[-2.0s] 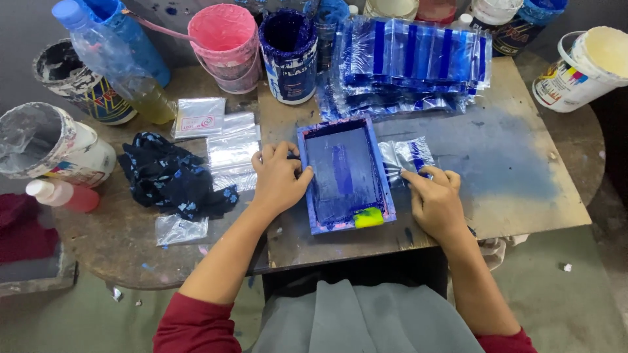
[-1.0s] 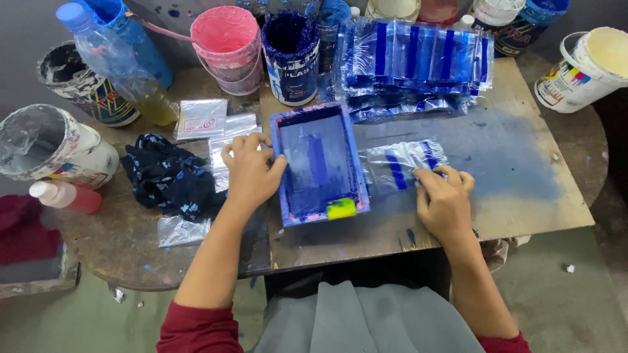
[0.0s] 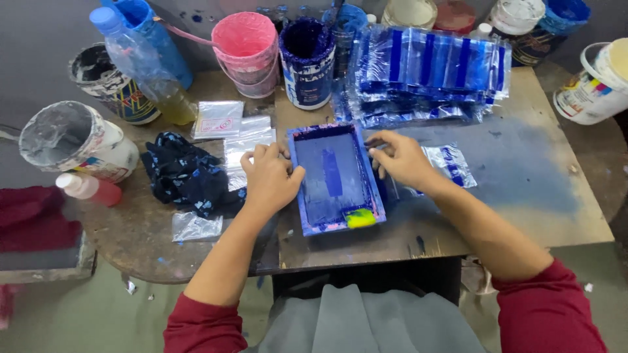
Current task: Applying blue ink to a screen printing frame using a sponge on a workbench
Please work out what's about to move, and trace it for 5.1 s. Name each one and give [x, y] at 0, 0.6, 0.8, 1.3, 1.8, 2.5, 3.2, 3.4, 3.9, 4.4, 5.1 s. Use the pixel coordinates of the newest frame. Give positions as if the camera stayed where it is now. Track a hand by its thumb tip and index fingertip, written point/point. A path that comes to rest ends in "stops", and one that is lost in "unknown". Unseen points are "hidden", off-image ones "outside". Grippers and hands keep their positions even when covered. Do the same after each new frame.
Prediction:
blue screen printing frame: [335, 177] [309, 160] [315, 165] [300, 158] [298, 160] [338, 182] [319, 166] [334, 177] [340, 182] stops
yellow sponge: [360, 219] [334, 202] [338, 208] [323, 201] [323, 202] [359, 225] [340, 210] [352, 221] [360, 225] stops
clear plastic bag strip with blue stripes: [417, 172] [398, 178] [400, 176] [403, 169] stops
left hand: [296, 172]/[289, 182] [269, 159]/[264, 171] [275, 162]/[269, 174] [257, 158]/[254, 170] [255, 158]/[251, 170] [297, 177]/[292, 186] [280, 164]/[274, 175] [293, 171]/[287, 180] [301, 174]/[295, 185] [303, 175]/[298, 185] [309, 163]/[295, 177]
right hand: [376, 150]/[369, 140] [402, 151]/[393, 148] [398, 156]/[394, 155] [399, 148]/[389, 144] [370, 182]/[351, 181] [395, 157]/[389, 159] [389, 163]/[388, 155] [390, 163]/[388, 153] stops

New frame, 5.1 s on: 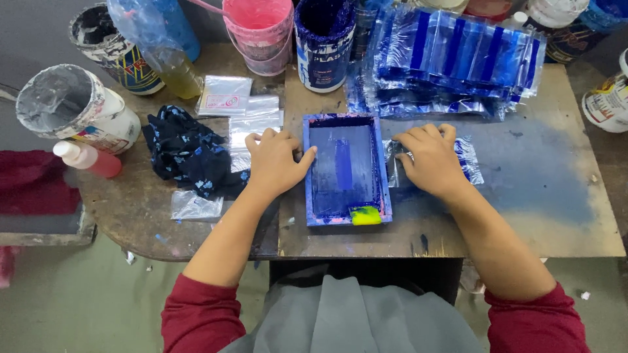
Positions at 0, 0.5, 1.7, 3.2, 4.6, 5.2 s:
yellow sponge: [366, 216] [366, 216] [366, 216] [356, 202] [350, 145] [357, 169]
left hand: [315, 148]/[299, 161] [308, 148]/[299, 163] [311, 142]/[297, 137] [318, 208]/[311, 128] [318, 205]/[307, 141] [317, 205]/[304, 131]
right hand: [401, 154]/[398, 139] [400, 155]/[397, 140] [396, 165]/[391, 141] [363, 206]/[358, 204] [351, 151]/[350, 145] [360, 175]/[357, 171]

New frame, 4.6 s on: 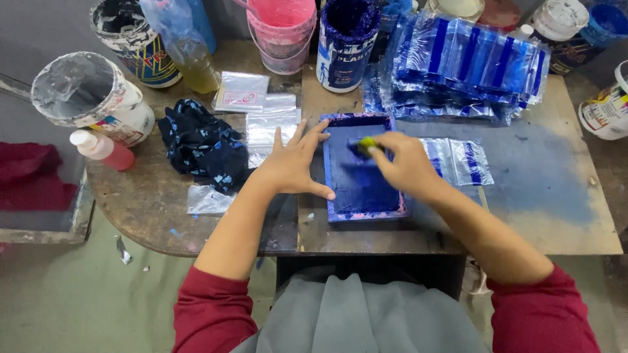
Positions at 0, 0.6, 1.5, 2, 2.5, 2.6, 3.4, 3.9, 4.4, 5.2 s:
yellow sponge: [366, 144] [371, 168] [369, 175] [354, 136] [364, 190] [359, 162] [350, 202] [337, 129] [351, 197] [364, 206]
left hand: [338, 201]/[327, 139] [339, 201]/[325, 129] [339, 202]/[325, 140] [338, 201]/[325, 142] [339, 201]/[325, 140] [339, 202]/[326, 139] [339, 202]/[323, 130] [339, 202]/[324, 138] [339, 203]/[324, 139] [340, 201]/[323, 124]
right hand: [369, 150]/[369, 144] [378, 173]/[375, 169] [380, 176]/[371, 178] [366, 133]/[358, 133] [375, 190]/[367, 191] [369, 162]/[362, 164] [361, 200]/[352, 201] [345, 130]/[343, 132] [359, 195]/[356, 198] [375, 204]/[365, 206]

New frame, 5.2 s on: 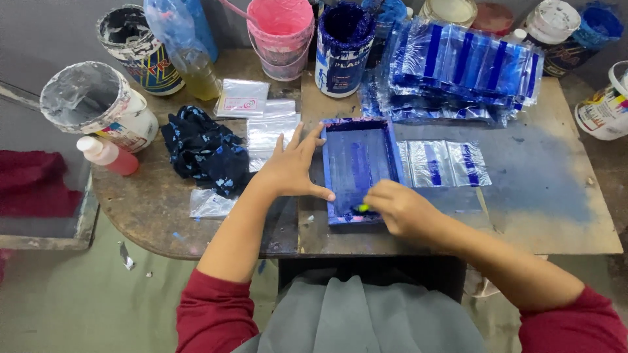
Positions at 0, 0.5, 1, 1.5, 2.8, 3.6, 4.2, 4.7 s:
yellow sponge: [363, 208] [370, 125] [378, 209] [370, 123] [361, 133] [370, 123] [369, 200] [352, 126]
left hand: [338, 203]/[321, 127] [338, 176]/[324, 142] [327, 143]/[323, 137] [324, 132]/[326, 128] [326, 132]/[324, 133] [337, 179]/[327, 122] [338, 198]/[325, 134] [337, 196]/[324, 133]
right hand: [374, 205]/[364, 207] [375, 126]/[374, 127] [389, 205]/[380, 203] [374, 122]/[376, 124] [367, 137]/[364, 131] [375, 126]/[375, 125] [380, 197]/[371, 198] [357, 128]/[355, 127]

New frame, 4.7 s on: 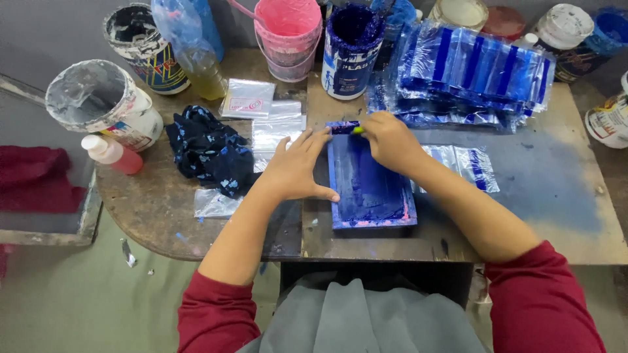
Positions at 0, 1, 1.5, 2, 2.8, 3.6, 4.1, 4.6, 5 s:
yellow sponge: [358, 129] [342, 141] [353, 193] [356, 163] [368, 140] [378, 129] [385, 215] [376, 125] [384, 202]
right hand: [364, 131]/[361, 131] [349, 142]/[346, 144] [362, 193]/[354, 196] [365, 161]/[358, 164] [375, 139]/[374, 140] [382, 128]/[386, 129] [396, 214]/[390, 212] [382, 124]/[383, 126] [395, 198]/[389, 198]

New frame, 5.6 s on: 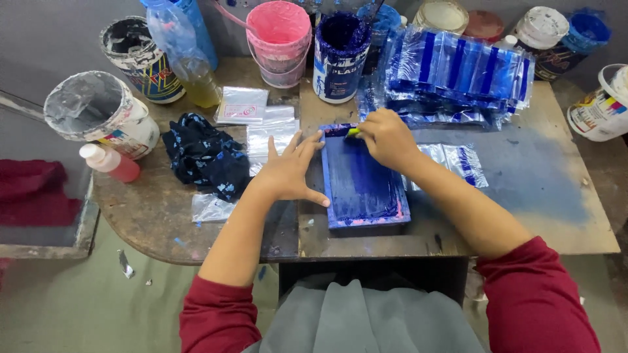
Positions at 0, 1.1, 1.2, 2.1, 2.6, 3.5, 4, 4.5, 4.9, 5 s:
yellow sponge: [353, 131] [344, 153] [349, 191] [341, 194] [361, 144] [365, 136] [375, 219] [371, 148] [381, 211] [378, 190]
right hand: [358, 131]/[360, 133] [352, 151]/[349, 153] [360, 187]/[352, 186] [351, 193]/[345, 194] [371, 145]/[366, 146] [371, 137]/[370, 137] [388, 219]/[376, 214] [377, 147]/[375, 148] [394, 210]/[383, 206] [390, 194]/[381, 191]

